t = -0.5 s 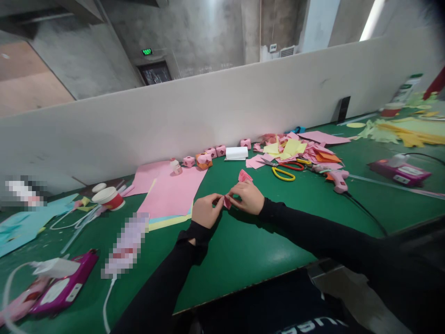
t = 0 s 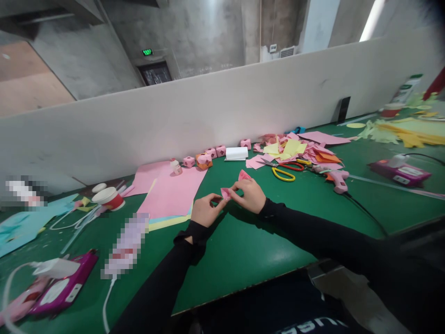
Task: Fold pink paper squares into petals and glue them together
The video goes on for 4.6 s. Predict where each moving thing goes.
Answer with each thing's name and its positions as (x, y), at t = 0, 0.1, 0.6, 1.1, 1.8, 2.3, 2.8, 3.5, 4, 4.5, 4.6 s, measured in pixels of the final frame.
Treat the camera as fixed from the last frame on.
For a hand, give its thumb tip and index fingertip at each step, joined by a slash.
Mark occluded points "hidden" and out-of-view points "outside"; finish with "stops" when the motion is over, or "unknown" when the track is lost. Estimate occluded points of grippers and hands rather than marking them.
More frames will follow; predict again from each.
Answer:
folded pink paper petal: (225, 194) (225, 194) (227, 201) (227, 200) (247, 183) hidden hidden hidden hidden hidden hidden
stack of folded pink petals: (244, 175) (244, 175) (244, 175) (244, 175) (244, 175) (245, 179) (238, 181) (228, 198) stops
left hand: (226, 198)/(223, 201) (227, 199)/(225, 201) (221, 200)/(222, 201) (224, 199)/(223, 204) (223, 197)/(223, 197) (226, 199)/(227, 198) (225, 197)/(226, 192) (234, 203)/(228, 192) (233, 204)/(228, 195) (226, 199)/(226, 190) (226, 199)/(226, 188)
right hand: (229, 191)/(232, 195) (229, 191)/(231, 195) (226, 198)/(228, 196) (229, 193)/(230, 195) (247, 176)/(247, 177) (248, 180)/(245, 174) (242, 185)/(237, 177) (233, 198)/(230, 191) (231, 198)/(231, 193) (224, 196)/(230, 194) (223, 195)/(231, 194)

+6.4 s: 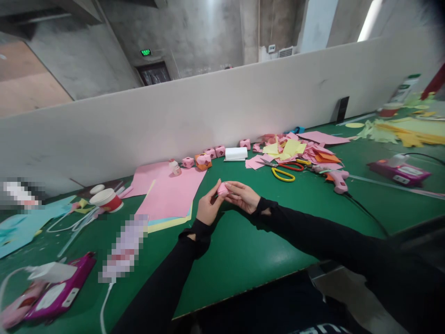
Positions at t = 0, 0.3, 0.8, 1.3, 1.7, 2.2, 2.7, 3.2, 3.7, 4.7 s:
stack of folded pink petals: (223, 189) (221, 189) (215, 191) (214, 197) (215, 196) (216, 197) (217, 197) (222, 191) stops
left hand: (225, 193)/(222, 181) (217, 187)/(218, 177) (213, 182)/(215, 178) (212, 187)/(218, 184) (206, 184)/(215, 180) (212, 185)/(216, 179) (208, 182)/(214, 179) (207, 185)/(209, 181) (207, 184)/(211, 180) (229, 203)/(222, 188)
right hand: (226, 186)/(225, 184) (224, 186)/(224, 184) (216, 189)/(219, 189) (217, 196)/(212, 192) (216, 196)/(213, 192) (215, 201)/(210, 196) (219, 198)/(216, 192) (219, 195)/(222, 185) (226, 187)/(223, 185) (233, 192)/(229, 180)

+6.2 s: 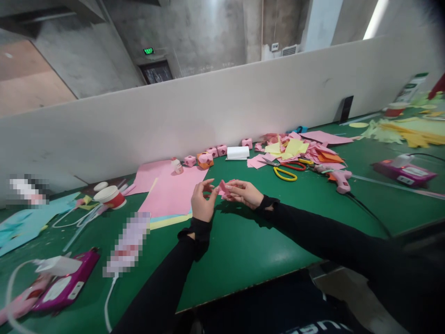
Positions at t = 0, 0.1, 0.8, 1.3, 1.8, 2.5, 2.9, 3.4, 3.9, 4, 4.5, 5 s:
folded pink paper petal: (222, 188) (223, 187) (222, 188) (221, 189) (230, 193) (235, 198) (235, 202) (235, 222) stops
pink hot glue gun: (341, 178) (341, 178) (341, 178) (341, 178) (341, 178) (339, 171) (281, 167) (240, 185) (239, 186) (239, 187) (241, 185) (245, 185)
left hand: (218, 188)/(214, 181) (218, 187)/(215, 182) (219, 186)/(213, 181) (219, 188)/(213, 183) (229, 193)/(221, 187) (237, 197)/(231, 192) (235, 196)/(232, 195) (217, 187)/(215, 187) (217, 188)/(215, 191) (218, 188)/(216, 191) (220, 188)/(218, 191) (221, 192)/(222, 194)
right hand: (227, 187)/(225, 187) (227, 188)/(226, 186) (228, 192)/(223, 187) (229, 192)/(225, 188) (253, 186)/(250, 183) (334, 177)/(348, 172) (282, 176)/(282, 166) (246, 193)/(244, 182) (241, 197)/(242, 182) (239, 197)/(241, 182) (238, 195)/(241, 179) (244, 194)/(240, 179)

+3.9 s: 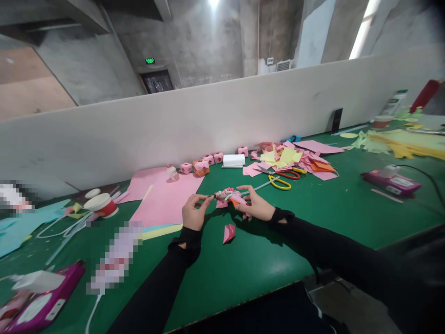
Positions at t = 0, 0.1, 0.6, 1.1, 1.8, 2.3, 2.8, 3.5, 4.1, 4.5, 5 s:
pink hot glue gun: (233, 196) (233, 197) (235, 195) (238, 195) (241, 189) (252, 184) (252, 184) (253, 184) (250, 183) stops
left hand: (212, 197)/(210, 200) (212, 197)/(211, 201) (214, 198)/(213, 201) (215, 202)/(216, 203) (205, 203)/(207, 208) (209, 195)/(208, 193) (209, 195)/(211, 195) (205, 192)/(209, 198) (200, 203)/(202, 196) (201, 204)/(205, 197) (206, 200)/(206, 206)
right hand: (235, 207)/(237, 191) (234, 207)/(236, 191) (232, 205)/(235, 189) (238, 204)/(235, 188) (240, 201)/(242, 180) (249, 189)/(254, 174) (251, 188)/(255, 177) (254, 189)/(258, 179) (251, 183)/(254, 182) (250, 181)/(252, 181) (246, 186)/(246, 189)

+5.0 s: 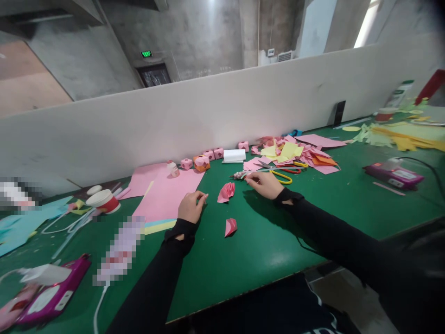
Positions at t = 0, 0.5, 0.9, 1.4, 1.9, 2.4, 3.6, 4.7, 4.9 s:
folded pink paper petal: (231, 226) (231, 226) (225, 231) (224, 199) (221, 196) (220, 196) (223, 198) (226, 192) (225, 192)
left hand: (206, 195)/(206, 201) (207, 196)/(209, 195) (214, 193)/(216, 200) (223, 200)/(221, 204) (218, 196)/(215, 200) (217, 194)/(215, 196) (218, 198)/(216, 192) stops
right hand: (246, 180)/(246, 184) (223, 223)/(225, 222) (228, 231)/(226, 228) (226, 196)/(230, 203) (226, 197)/(225, 199) (226, 193)/(231, 199) (229, 194)/(232, 200) (224, 203)/(226, 187) (225, 202)/(225, 183)

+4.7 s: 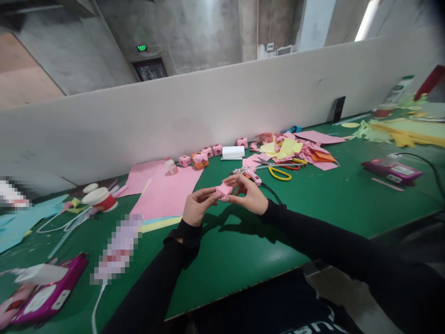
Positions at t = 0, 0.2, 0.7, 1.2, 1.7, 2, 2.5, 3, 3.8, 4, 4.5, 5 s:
left hand: (219, 195)/(217, 189) (220, 196)/(218, 190) (219, 194)/(220, 187) (225, 198)/(218, 184) (221, 195)/(214, 182) (221, 194)/(210, 181) (222, 194)/(210, 181) (224, 195)/(214, 182) (224, 197)/(217, 183) (226, 198)/(220, 184) (219, 192)/(213, 180) (217, 193)/(212, 179)
right hand: (223, 200)/(225, 184) (224, 200)/(224, 180) (224, 198)/(223, 191) (223, 205)/(220, 192) (231, 180)/(228, 187) (228, 188)/(225, 185) (227, 190)/(224, 186) (226, 191)/(223, 192) (227, 189)/(227, 196) (226, 191)/(229, 197) (224, 194)/(226, 198) (231, 181)/(230, 187)

